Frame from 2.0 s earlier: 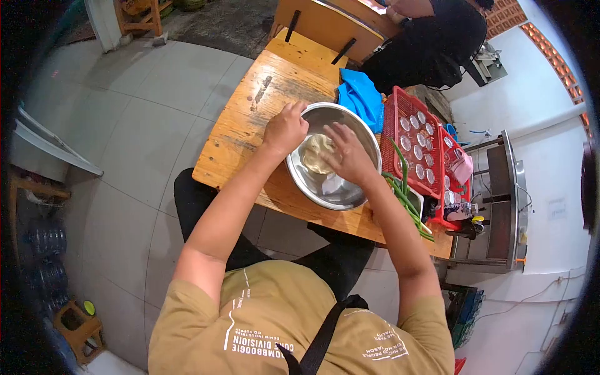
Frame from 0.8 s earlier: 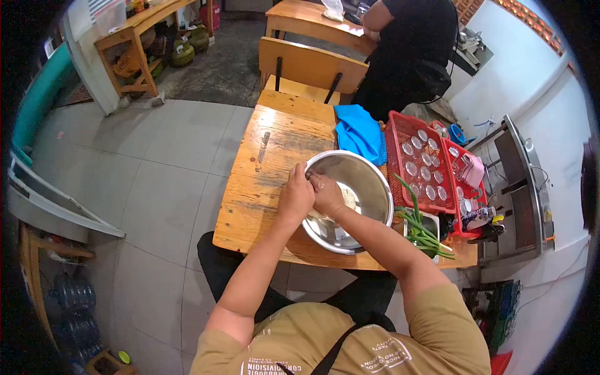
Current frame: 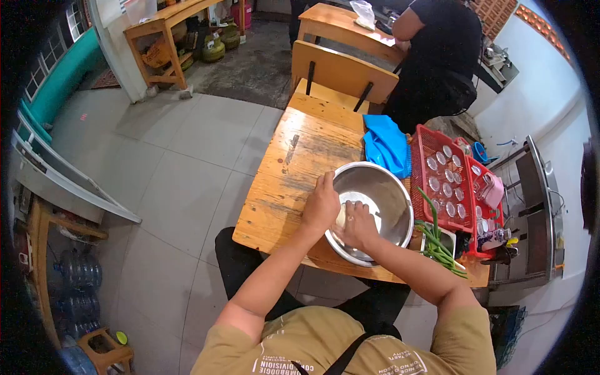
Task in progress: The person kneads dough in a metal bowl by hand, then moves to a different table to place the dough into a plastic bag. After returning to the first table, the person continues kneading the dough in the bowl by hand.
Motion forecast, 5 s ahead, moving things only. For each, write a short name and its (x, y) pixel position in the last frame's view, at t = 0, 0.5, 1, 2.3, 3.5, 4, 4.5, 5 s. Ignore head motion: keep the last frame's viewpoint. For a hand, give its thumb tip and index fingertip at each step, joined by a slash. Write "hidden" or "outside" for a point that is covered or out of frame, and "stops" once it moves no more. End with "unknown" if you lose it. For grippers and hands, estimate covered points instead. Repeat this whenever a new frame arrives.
lump of pale dough: (345, 220) (363, 204) (364, 232) (347, 224) (349, 241) (349, 249) (354, 253) (375, 233)
right hand: (331, 223)/(349, 203) (367, 183)/(372, 186) (382, 198)/(383, 197) (334, 194)/(337, 192) (360, 187)/(366, 186) (340, 241)/(353, 224) (346, 250)/(352, 230) (377, 216)/(377, 213)

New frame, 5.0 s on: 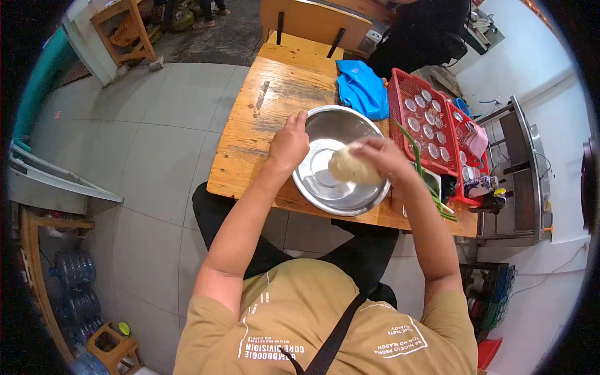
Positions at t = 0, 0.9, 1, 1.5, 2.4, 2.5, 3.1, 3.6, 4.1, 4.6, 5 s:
lump of pale dough: (353, 166) (323, 168) (320, 164) (330, 149) (320, 164) (317, 163) (327, 164) (329, 173) (317, 174) (341, 152) (330, 169)
right hand: (353, 147)/(354, 147) (313, 181)/(313, 147) (311, 175)/(317, 154) (331, 120)/(332, 130) (310, 161)/(314, 150) (305, 156)/(308, 144) (321, 149)/(328, 150) (330, 149)/(345, 137) (304, 161)/(321, 151) (340, 126)/(350, 134) (342, 170)/(344, 158)

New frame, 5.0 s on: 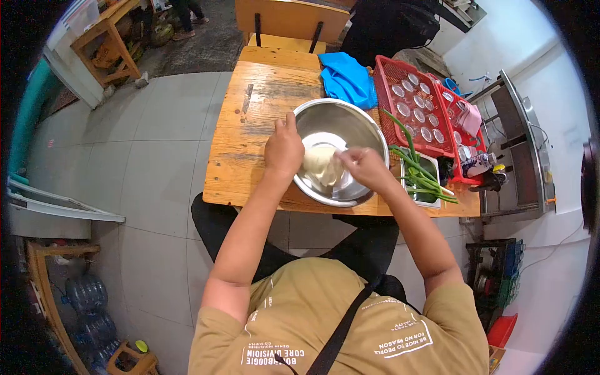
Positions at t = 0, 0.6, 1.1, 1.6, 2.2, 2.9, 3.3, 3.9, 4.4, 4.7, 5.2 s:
steel mixing bowl: (337, 152) (339, 156) (343, 155) stops
lump of pale dough: (322, 165) (317, 173) (332, 167) (331, 174) (330, 171) (320, 172) (324, 175) (325, 174) (320, 181) (318, 182) (324, 173)
left hand: (291, 132)/(288, 112) (294, 131)/(292, 111) (299, 131)/(297, 112) (301, 131)/(298, 112) (299, 132)/(297, 116) (303, 135)/(299, 114) (302, 138)/(299, 114) (300, 135)/(298, 116) (303, 138)/(301, 115) (305, 136)/(304, 114) (302, 137)/(299, 116)
right hand: (334, 165)/(335, 152) (310, 167)/(323, 150) (332, 159)/(341, 150) (327, 176)/(323, 155) (342, 160)/(341, 139) (307, 182)/(308, 152) (304, 158)/(307, 146) (329, 164)/(324, 154) (313, 172)/(316, 155) (303, 162)/(308, 152) (312, 133)/(316, 132)

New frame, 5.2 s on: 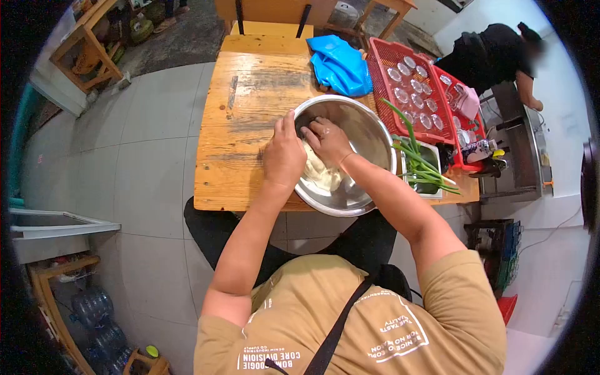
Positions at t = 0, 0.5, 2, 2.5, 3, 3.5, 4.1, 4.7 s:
steel mixing bowl: (342, 156) (347, 151) (347, 158) (337, 156) (337, 157) (336, 155) (335, 154) (330, 152)
lump of pale dough: (321, 169) (324, 168) (342, 181) (334, 179) (324, 169) (333, 164) (334, 151) (323, 163)
left hand: (295, 134)/(290, 110) (300, 131)/(294, 110) (299, 143)/(293, 117) (286, 143)/(273, 121) (286, 147)/(276, 122) (285, 142)/(276, 120) (286, 143)/(277, 119) (279, 141)/(272, 119)
right hand: (306, 127)/(310, 124) (313, 175)/(309, 136) (344, 171)/(346, 158) (339, 191)/(338, 141) (328, 179)/(321, 139) (343, 182)/(340, 126) (342, 152)/(348, 115) (328, 167)/(335, 145)

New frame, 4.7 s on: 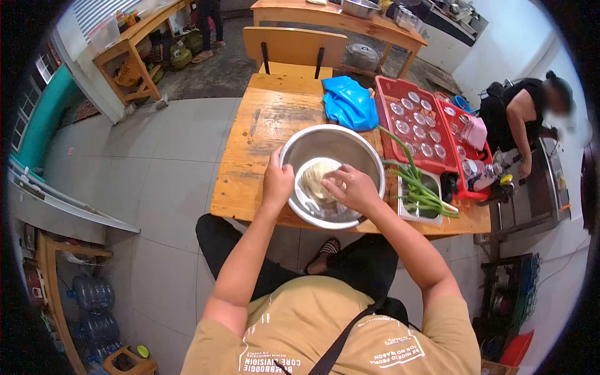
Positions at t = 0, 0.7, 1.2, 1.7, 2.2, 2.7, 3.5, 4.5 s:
steel mixing bowl: (332, 176) (326, 160) (327, 174) (321, 158) (321, 158) (321, 158) hidden hidden
lump of pale dough: (320, 181) (306, 159) (303, 157) (305, 158) (290, 148) (290, 148) hidden hidden
left hand: (285, 161)/(282, 143) (282, 152)/(275, 140) (284, 169)/(274, 172) (155, 189)/(154, 194) (161, 160)/(160, 164) (135, 110)/(132, 120) (185, 46)/(183, 52) outside
right hand: (324, 184)/(333, 167) (315, 159)/(329, 146) (288, 163)/(329, 153) (293, 155)/(322, 151) (304, 131)/(314, 135) (285, 101)/(291, 106) outside outside

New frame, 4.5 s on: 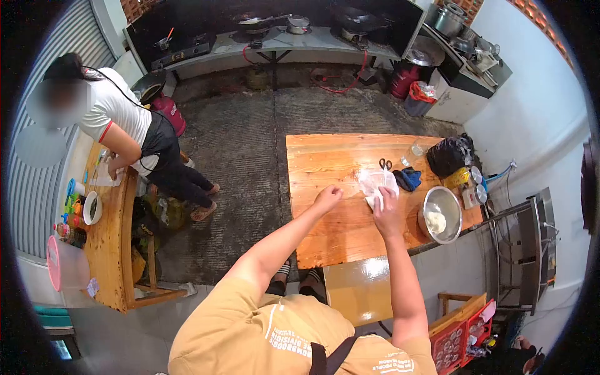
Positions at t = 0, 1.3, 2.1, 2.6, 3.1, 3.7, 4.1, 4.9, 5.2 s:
clear plastic bag of flour: (378, 187) (390, 201) (386, 206) (386, 206) (392, 203) (395, 200) (398, 205) stops
left hand: (343, 188)/(339, 189) (393, 191)/(392, 192) (392, 203)/(391, 203) (392, 203)/(389, 201) (394, 197)/(393, 198) (398, 191)/(396, 191) (387, 203)/(385, 206) (344, 308)/(342, 308) (337, 342)/(334, 340)
right hand: (377, 196)/(380, 187) (389, 192)/(388, 191) (382, 192)/(381, 192) (384, 191)/(383, 191) (393, 190)/(390, 191) (409, 189)/(407, 185) (429, 245)/(429, 251) outside outside

